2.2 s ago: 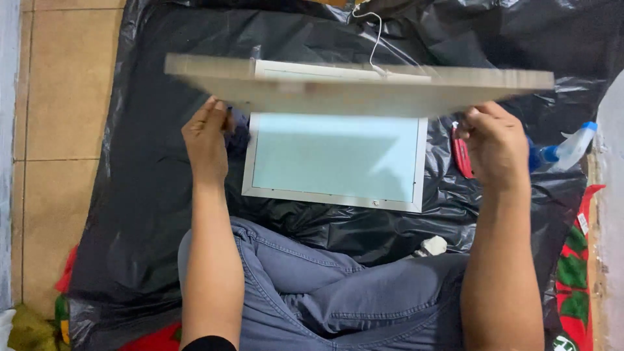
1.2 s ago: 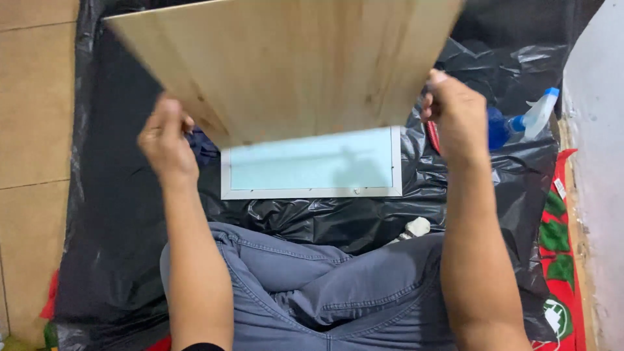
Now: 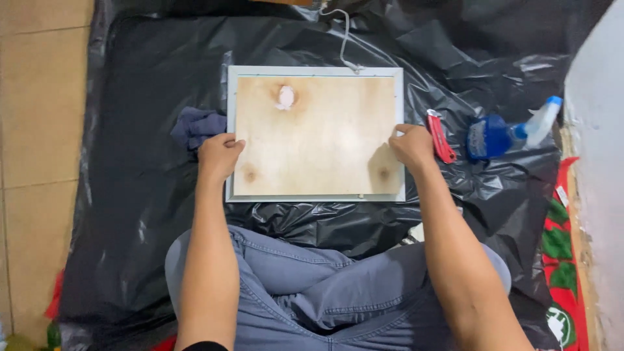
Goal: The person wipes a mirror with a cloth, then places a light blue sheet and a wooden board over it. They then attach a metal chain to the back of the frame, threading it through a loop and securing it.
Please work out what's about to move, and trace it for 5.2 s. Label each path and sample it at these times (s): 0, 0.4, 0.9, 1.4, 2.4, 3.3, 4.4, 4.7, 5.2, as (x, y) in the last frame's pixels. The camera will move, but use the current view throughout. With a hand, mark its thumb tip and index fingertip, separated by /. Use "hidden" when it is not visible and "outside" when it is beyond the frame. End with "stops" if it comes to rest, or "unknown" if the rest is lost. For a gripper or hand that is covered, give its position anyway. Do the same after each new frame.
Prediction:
left hand: (241, 143)/(233, 139) (243, 140)/(233, 139) (240, 137)/(234, 136) (247, 150)/(239, 139) (328, 190)/(330, 151) (353, 189)/(360, 169) (351, 187)/(358, 163) (352, 186)/(358, 163) (353, 185)/(354, 171)
right hand: (393, 138)/(399, 130) (392, 139)/(396, 127) (390, 140)/(397, 126) (386, 151)/(391, 128) (375, 194)/(377, 136) (387, 196)/(379, 199) (373, 191)/(367, 200) (374, 192)/(365, 201) (407, 175)/(398, 167)

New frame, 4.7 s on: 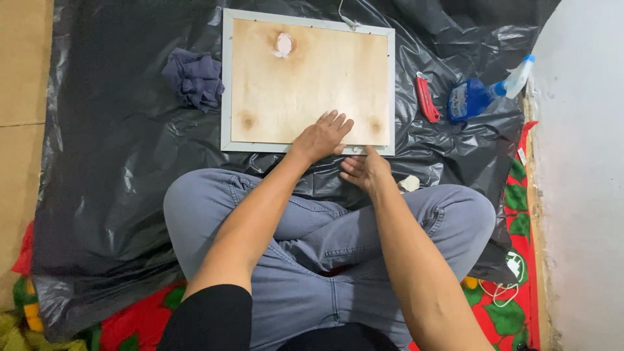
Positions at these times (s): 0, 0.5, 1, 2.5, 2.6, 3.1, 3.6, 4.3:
white hanging cord: (341, 10) (341, 10) (341, 10) outside outside outside (318, 123) (360, 88)
left hand: (343, 143)/(350, 120) (345, 141)/(346, 128) (324, 115)/(305, 82) (323, 102)/(314, 93) (323, 100)/(315, 92) (324, 104)/(317, 92) (306, 99)/(312, 88) (381, 135)/(379, 150)
right hand: (365, 147)/(354, 157) (397, 129)/(388, 123) (358, 142)/(360, 114) (348, 2)/outside outside outside (350, 155)/(341, 158) (373, 117)/(358, 105)

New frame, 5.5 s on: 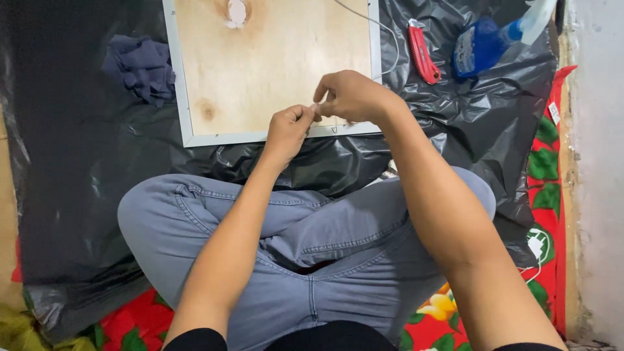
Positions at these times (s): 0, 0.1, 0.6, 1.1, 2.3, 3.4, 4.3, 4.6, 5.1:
white hanging cord: (392, 66) (381, 70) (377, 73) (379, 78) (378, 81) (355, 114) (290, 114) (329, 101) (336, 104)
left hand: (313, 107)/(319, 123) (311, 104)/(316, 119) (322, 122)/(328, 143) (325, 136)/(329, 133) (325, 136)/(332, 128) (300, 107)/(303, 109) (185, 71)/(186, 67) (287, 94)/(281, 83) (331, 139)/(329, 134)
right hand: (324, 108)/(319, 102) (329, 101)/(325, 102) (348, 118)/(342, 113) (353, 124)/(349, 120) (347, 125)/(353, 128) (362, 104)/(371, 104) (312, 134)/(304, 130) (325, 69)/(325, 75) (341, 52)/(338, 59)

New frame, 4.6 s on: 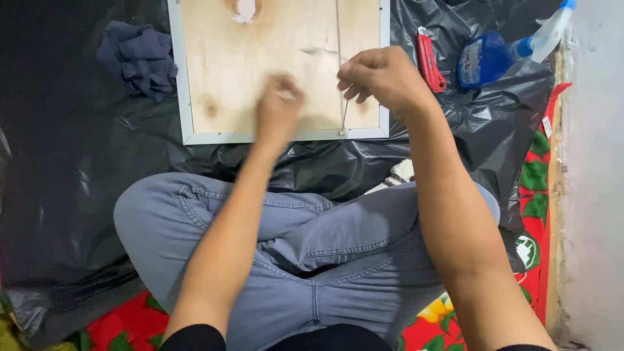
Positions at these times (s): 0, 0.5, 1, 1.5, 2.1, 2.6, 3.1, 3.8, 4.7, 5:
white hanging cord: (345, 105) (347, 105) (359, 104) (354, 88) (349, 84) (346, 83) (345, 84) (341, 94) stops
left hand: (297, 93)/(290, 80) (339, 140)/(336, 135) (347, 122)/(334, 124) (344, 104)/(335, 110) (342, 108)/(345, 105) (345, 104)/(346, 105) (345, 96)/(346, 99) (335, 100)/(337, 103) stops
right hand: (345, 72)/(342, 78) (359, 54)/(354, 60) (390, 41)/(382, 44) (373, 35)/(364, 39) (364, 35)/(355, 41) (362, 37)/(352, 41) (363, 39)/(354, 43) (385, 83)/(398, 60) (371, 95)/(363, 97) (350, 112)/(345, 108)

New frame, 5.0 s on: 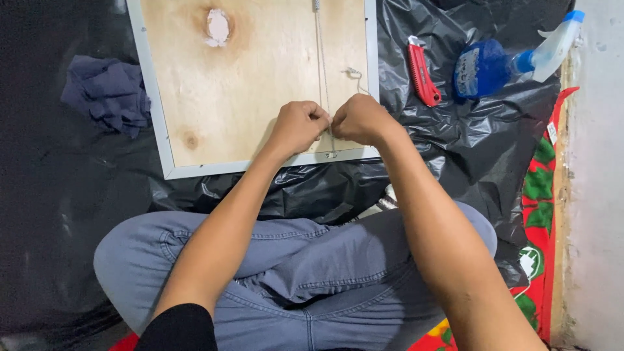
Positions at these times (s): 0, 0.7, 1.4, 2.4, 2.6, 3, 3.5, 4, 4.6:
right hand: (338, 131)/(333, 125) (335, 134)/(332, 128) (342, 127)/(341, 125) (326, 151)/(316, 156) (404, 54)/(404, 44) (331, 127)/(329, 109) (344, 119)/(338, 116) (352, 115)/(346, 113) (343, 123)/(370, 109)

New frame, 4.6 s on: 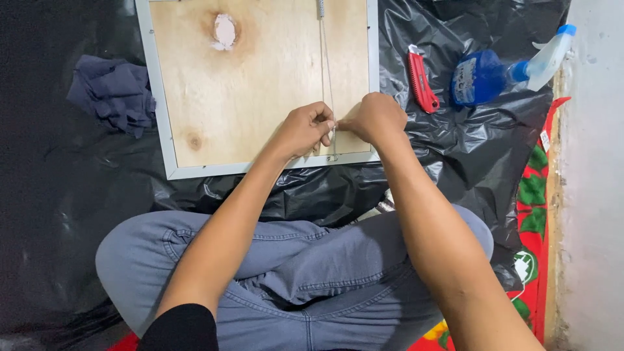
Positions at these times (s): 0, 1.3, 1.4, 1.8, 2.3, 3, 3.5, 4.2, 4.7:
right hand: (342, 126)/(368, 113) (339, 134)/(349, 137) (341, 133)/(351, 136) (341, 130)/(345, 134) (342, 121)/(343, 121) (344, 114)/(340, 120) (338, 118)/(341, 115) (381, 111)/(385, 99) (340, 129)/(339, 122)

